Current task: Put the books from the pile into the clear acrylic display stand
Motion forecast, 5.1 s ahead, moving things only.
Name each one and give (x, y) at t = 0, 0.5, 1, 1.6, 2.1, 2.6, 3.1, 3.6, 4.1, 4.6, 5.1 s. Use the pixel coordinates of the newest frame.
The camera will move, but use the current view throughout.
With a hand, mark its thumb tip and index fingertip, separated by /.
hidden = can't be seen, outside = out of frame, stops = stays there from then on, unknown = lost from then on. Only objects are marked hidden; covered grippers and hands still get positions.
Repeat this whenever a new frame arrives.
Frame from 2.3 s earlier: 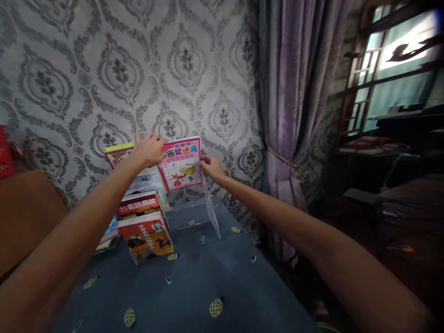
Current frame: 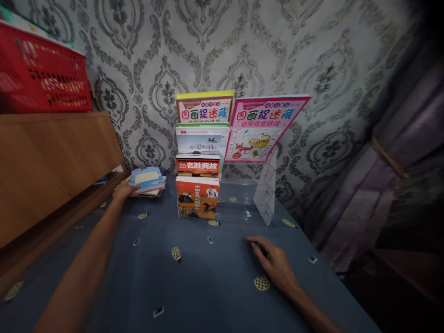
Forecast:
blue Andersen fairy tale book: (146, 179) (146, 179) (146, 179) (153, 177) (153, 178) (147, 185) (142, 199) (143, 227) (162, 261) (185, 259) (221, 266)
left hand: (142, 184)/(132, 185) (137, 186)/(132, 191) (126, 192)/(130, 194) (114, 200)/(116, 200) (114, 202)/(115, 200) (119, 193)/(125, 198) (125, 203)/(128, 199) (126, 229)/(126, 218) (129, 245)/(134, 238) (151, 263)/(150, 250) (184, 252)/(178, 253)
right hand: (251, 241)/(244, 241) (251, 243)/(244, 243) (158, 231)/(151, 222) (128, 188)/(143, 182) (129, 189)/(140, 186) (131, 206)/(132, 207) (136, 218)/(128, 211) (147, 247)/(137, 240) (173, 294)/(160, 284) (206, 288)/(205, 293) (250, 236)/(247, 237)

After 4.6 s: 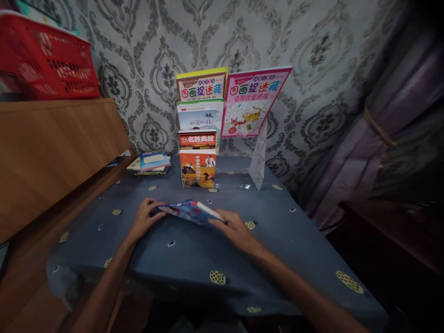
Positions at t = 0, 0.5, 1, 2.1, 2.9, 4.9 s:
blue Andersen fairy tale book: (191, 212) (222, 213) (226, 230) (222, 227) stops
left hand: (165, 213)/(164, 205) (190, 199)/(186, 203) (202, 234)/(190, 241) (205, 204)/(206, 192) (239, 247)/(252, 246) (218, 233)/(227, 235)
right hand: (207, 218)/(206, 225) (241, 187)/(239, 192) (225, 198)/(224, 197) (232, 208)/(231, 198) (238, 202)/(234, 193) (194, 265)/(186, 260)

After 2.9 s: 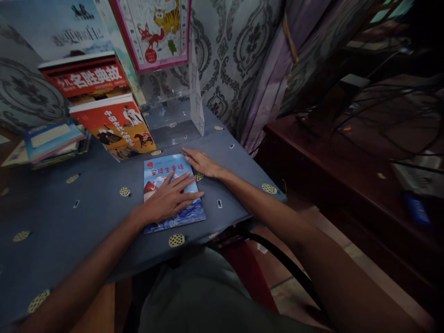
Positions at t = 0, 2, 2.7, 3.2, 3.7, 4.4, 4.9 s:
left hand: (191, 202)/(203, 195) (159, 208)/(171, 204) (152, 188)/(153, 178) (152, 188)/(152, 176) (152, 188)/(152, 176) (148, 178)/(147, 173) (149, 173)/(149, 174)
right hand: (183, 157)/(178, 149) (151, 244)/(142, 242) (166, 199)/(158, 187) (172, 166)/(171, 155) (182, 200)/(186, 173) (190, 226)/(187, 183) (188, 198)/(194, 162)

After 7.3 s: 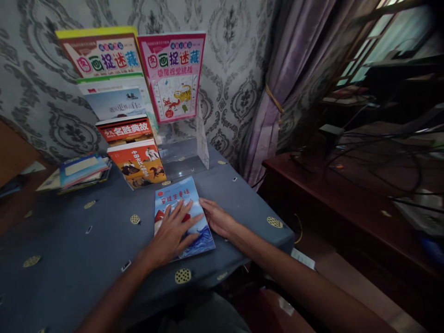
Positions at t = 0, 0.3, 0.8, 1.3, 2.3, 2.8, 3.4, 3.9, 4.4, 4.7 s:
blue Andersen fairy tale book: (182, 219) (181, 219) (180, 219) (172, 222) (129, 234) (140, 234) (156, 229) (169, 227) (177, 209) (177, 204)
left hand: (196, 233)/(202, 216) (191, 219)/(191, 201) (184, 195)/(183, 185) (166, 190)/(167, 181) (139, 226)/(125, 197) (154, 231)/(132, 199) (137, 213)/(136, 211) (146, 203)/(146, 206) (144, 200)/(145, 197) (147, 198)/(153, 203)
right hand: (195, 199)/(189, 201) (194, 200)/(189, 202) (193, 201)/(189, 203) (176, 198)/(173, 194) (130, 215)/(129, 211) (135, 215)/(136, 211) (163, 210)/(160, 207) (173, 198)/(170, 198) (195, 195)/(182, 187) (199, 191)/(186, 184)

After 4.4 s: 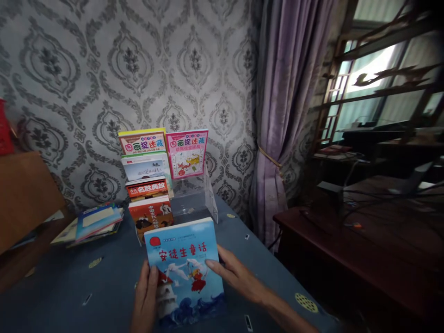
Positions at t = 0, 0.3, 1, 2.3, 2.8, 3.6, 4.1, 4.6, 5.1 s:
blue Andersen fairy tale book: (187, 275) (189, 268) (201, 198) (192, 134) (193, 139) (191, 143) (190, 143) (190, 151) (189, 152)
left hand: (154, 261)/(153, 256) (161, 260)/(163, 265) (183, 203)/(179, 197) (175, 139)/(173, 134) (174, 143)/(173, 137) (172, 146)/(171, 136) (172, 135)/(173, 121) (176, 136)/(175, 132) (169, 138)/(171, 127)
right hand: (206, 260)/(193, 248) (210, 254)/(197, 245) (219, 195)/(215, 188) (207, 133)/(208, 126) (208, 138)/(206, 128) (206, 139)/(204, 132) (201, 138)/(201, 131) (202, 147)/(200, 141) (199, 147)/(198, 142)

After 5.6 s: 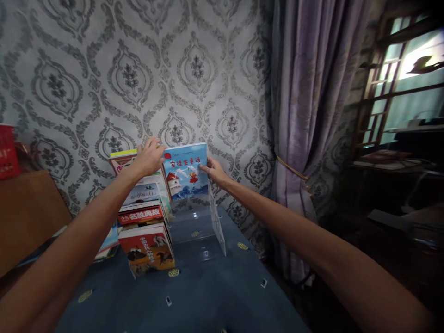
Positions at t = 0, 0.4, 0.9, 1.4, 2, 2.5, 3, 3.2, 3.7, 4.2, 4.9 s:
blue book with cream label and pink edge: (110, 239) (110, 239) (110, 239) (110, 239) (110, 239) (110, 239) (81, 244) (79, 245) (79, 245) (78, 248) (67, 260)
left hand: (161, 159)/(167, 150) (149, 156)/(155, 145) (122, 206)/(127, 196) (113, 211)/(117, 202) (98, 256)/(102, 248) (93, 269)/(92, 258) (90, 259)/(94, 244) (80, 262)/(90, 250) (78, 263)/(89, 254) (76, 271)/(89, 253) (69, 280)/(79, 273)
right hand: (198, 166)/(198, 161) (198, 166)/(199, 161) (201, 170)/(203, 169) (199, 170)/(202, 175) (198, 228)/(195, 224) (135, 330)/(129, 330) (136, 332)/outside stops

